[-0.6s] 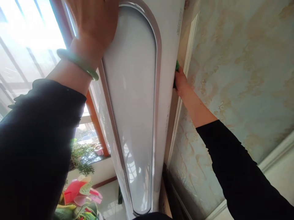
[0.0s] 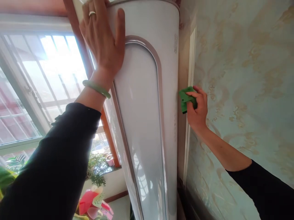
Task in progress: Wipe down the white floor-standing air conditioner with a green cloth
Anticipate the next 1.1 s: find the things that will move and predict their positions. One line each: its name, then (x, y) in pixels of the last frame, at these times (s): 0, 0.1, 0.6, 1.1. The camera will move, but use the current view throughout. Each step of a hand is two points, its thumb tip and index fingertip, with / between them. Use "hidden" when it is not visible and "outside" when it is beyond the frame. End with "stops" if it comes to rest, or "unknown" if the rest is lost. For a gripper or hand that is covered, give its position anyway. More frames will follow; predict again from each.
green cleaning cloth: (187, 99) (183, 92) (145, 24) (166, 71)
right hand: (186, 104)/(183, 96) (182, 99)/(178, 87) (147, 46)/(136, 13) (165, 79)/(163, 58)

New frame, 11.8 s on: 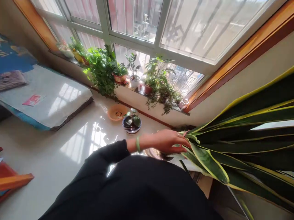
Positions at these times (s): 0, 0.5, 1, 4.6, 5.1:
green cleaning cloth: hidden hidden (191, 90) outside outside
left hand: (185, 152)/(189, 150) (164, 103)/(173, 103) (180, 95)/(207, 80) outside unknown

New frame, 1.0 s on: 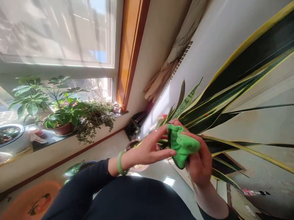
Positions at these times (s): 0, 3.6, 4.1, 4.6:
green cleaning cloth: (181, 145) (205, 58) (203, 46) (202, 34)
left hand: (175, 154)/(175, 122) (198, 68)/(207, 68) unknown
right hand: (184, 145)/(176, 132) (160, 100)/(157, 101) (158, 100)/(154, 103) (162, 94)/(159, 97)

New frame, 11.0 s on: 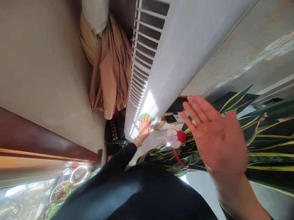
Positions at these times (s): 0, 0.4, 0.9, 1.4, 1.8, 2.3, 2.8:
green cleaning cloth: (146, 119) (168, 64) (150, 115) (148, 119) (154, 81) (149, 101) (146, 115)
left hand: (150, 125)/(150, 117) (176, 78)/(179, 62) (155, 121)/(153, 114) (154, 125)/(151, 117) (167, 89)/(161, 77) unknown
right hand: (219, 112)/(191, 105) (172, 143)/(160, 143) (172, 144)/(159, 145) (172, 147)/(161, 148) (169, 148)/(158, 150) (168, 150)/(160, 152) (168, 151)/(159, 154)

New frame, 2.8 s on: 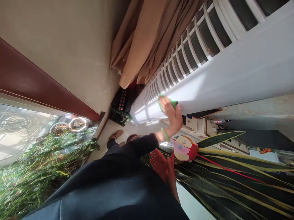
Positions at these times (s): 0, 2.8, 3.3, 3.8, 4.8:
green cleaning cloth: (167, 103) (179, 109) (181, 108) (186, 111) (204, 124)
left hand: (176, 104)/(169, 95) (189, 108)/(171, 101) (183, 105)/(175, 102) unknown

